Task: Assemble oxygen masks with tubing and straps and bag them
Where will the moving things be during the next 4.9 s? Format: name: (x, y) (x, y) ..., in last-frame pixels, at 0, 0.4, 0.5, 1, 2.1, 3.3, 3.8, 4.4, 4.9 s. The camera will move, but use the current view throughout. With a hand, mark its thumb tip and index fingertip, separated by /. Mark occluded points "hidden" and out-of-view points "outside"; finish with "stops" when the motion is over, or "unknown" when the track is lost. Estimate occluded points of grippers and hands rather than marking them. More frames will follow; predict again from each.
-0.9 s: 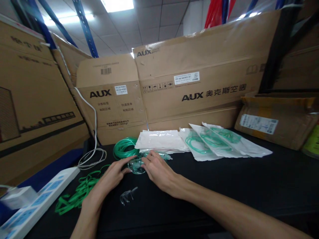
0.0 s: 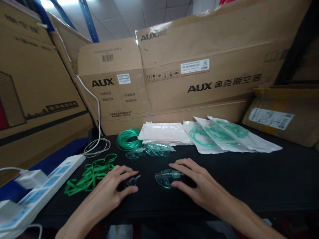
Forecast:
metal nose clip: hidden hidden hidden (153, 172) (164, 176) (164, 179) (162, 178) (161, 177) (159, 171)
left hand: (137, 188)/(139, 175) (142, 182)/(143, 170) (144, 179)/(146, 172) (154, 170)/(149, 166) (164, 183)/(168, 168) (165, 185)/(167, 173) (163, 184)/(165, 170) (162, 183)/(164, 170) (161, 177)/(156, 178)
right hand: (174, 184)/(167, 167) (171, 186)/(163, 167) (171, 185)/(164, 167) (171, 181)/(166, 163) (170, 183)/(167, 172) (169, 185)/(166, 175) (171, 182)/(168, 172) (172, 182)/(168, 171) (172, 184)/(168, 169)

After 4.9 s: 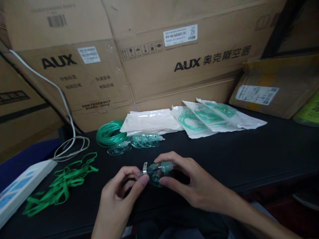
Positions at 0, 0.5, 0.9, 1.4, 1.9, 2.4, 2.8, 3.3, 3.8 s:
clear green oxygen mask: (157, 172) (157, 162) (160, 165) (161, 168) (163, 173) (164, 174) (164, 175) (165, 174) (163, 166)
metal nose clip: (145, 168) (148, 156) (155, 163) (155, 167) (156, 168) (157, 169) (156, 170) (158, 170) (155, 166)
left hand: (147, 175)/(142, 175) (149, 160)/(150, 169) (152, 166)/(153, 178) (151, 169)/(153, 178) (152, 170)/(154, 181) (152, 169)/(153, 183) (153, 168)/(151, 187) (154, 167)/(151, 189) (155, 166)/(155, 180)
right hand: (160, 182)/(154, 165) (158, 175)/(152, 161) (161, 166)/(158, 154) (163, 168)/(157, 160) (162, 172)/(158, 171) (163, 173)/(159, 172) (163, 175)/(158, 175) (165, 171)/(164, 174) (154, 184)/(153, 160)

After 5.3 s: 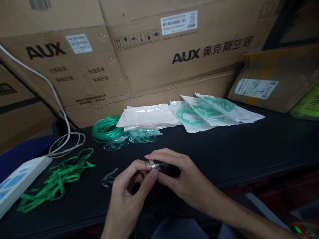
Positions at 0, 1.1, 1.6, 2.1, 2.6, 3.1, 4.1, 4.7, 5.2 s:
clear green oxygen mask: (158, 167) (155, 168) (152, 172) (148, 177) (150, 177) (151, 177) (147, 176) stops
left hand: (154, 170)/(156, 174) (144, 172)/(147, 172) (145, 170)/(147, 168) (145, 172)/(142, 173) (147, 174)/(149, 178) (148, 174)/(152, 178) (147, 170)/(151, 165) (151, 168)/(150, 170) (144, 169)/(140, 167)
right hand: (151, 175)/(143, 162) (150, 177)/(141, 164) (149, 179)/(149, 162) (154, 183)/(150, 181) (158, 174)/(155, 185) (159, 171)/(161, 187) (153, 186)/(150, 173) (158, 177)/(153, 179) (150, 185)/(149, 176)

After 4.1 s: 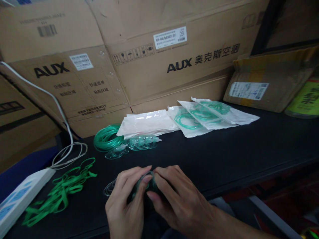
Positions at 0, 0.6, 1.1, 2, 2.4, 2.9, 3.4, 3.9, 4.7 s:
clear green oxygen mask: (146, 183) (144, 183) (144, 183) (146, 184) (158, 182) (167, 173) (168, 173) (169, 167) (173, 162)
green elastic strap: hidden hidden hidden hidden hidden hidden (63, 180) outside outside
left hand: (146, 178)/(150, 172) (150, 175)/(150, 177) (144, 176)/(140, 174) (149, 180)/(151, 176) (147, 181)/(146, 166) (71, 178)/(74, 181) (64, 172)/(66, 175) outside outside
right hand: (152, 193)/(149, 180) (157, 184)/(153, 186) (149, 192)/(148, 183) (158, 179)/(154, 190) (158, 169)/(158, 175) (166, 159)/(168, 168) (167, 157)/(169, 167) (169, 152)/(170, 161) (173, 147)/(173, 157)

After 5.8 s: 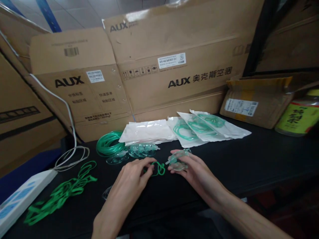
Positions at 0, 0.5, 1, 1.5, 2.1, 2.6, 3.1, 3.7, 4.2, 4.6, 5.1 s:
clear green oxygen mask: (178, 161) (179, 158) (177, 158) (172, 165) (166, 169) (166, 168) (165, 167) (165, 166) (164, 164) (164, 165) (166, 170)
green elastic strap: (159, 169) (161, 173) (153, 170) (155, 167) (153, 158) (147, 164) (145, 166) (145, 167) (147, 166) (152, 161) (152, 166)
left hand: (152, 167)/(157, 162) (160, 176)/(167, 176) (165, 167)/(166, 169) (156, 159)/(158, 159) (155, 156)/(154, 156) (159, 161)/(158, 158) (157, 159)/(158, 156) (158, 159)/(158, 155) (156, 159)/(158, 155) (157, 159)/(158, 153) (161, 164)/(163, 154)
right hand: (178, 154)/(173, 152) (178, 150)/(176, 150) (177, 153)/(175, 148) (173, 155)/(173, 163) (162, 161)/(166, 167) (163, 160)/(167, 166) (163, 158)/(166, 165) (165, 156)/(165, 165) (166, 156)/(160, 163) (169, 156)/(158, 157) (164, 161)/(163, 161)

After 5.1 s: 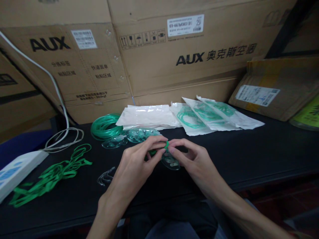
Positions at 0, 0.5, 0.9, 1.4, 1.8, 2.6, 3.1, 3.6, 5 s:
clear green oxygen mask: (171, 158) (172, 157) (173, 153) (173, 152) (168, 163) (164, 159) (158, 157) (164, 156) (180, 167)
green elastic strap: (154, 153) (158, 152) (156, 153) (160, 153) (149, 156) (157, 156) (156, 151) (151, 162) (155, 177)
left hand: (164, 151)/(167, 141) (162, 153)/(165, 149) (164, 153)/(161, 156) (165, 159)/(164, 153) (159, 154)/(159, 154) (162, 156)/(165, 151) (156, 152)/(158, 149) (159, 149)/(162, 150) (152, 152)/(151, 152)
right hand: (168, 148)/(167, 148) (170, 147)/(170, 150) (173, 145)/(173, 148) (175, 144)/(173, 148) (173, 148)/(171, 153) (178, 147)/(174, 153) (188, 137)/(186, 143) (176, 157)/(162, 150) (180, 180)/(163, 159)

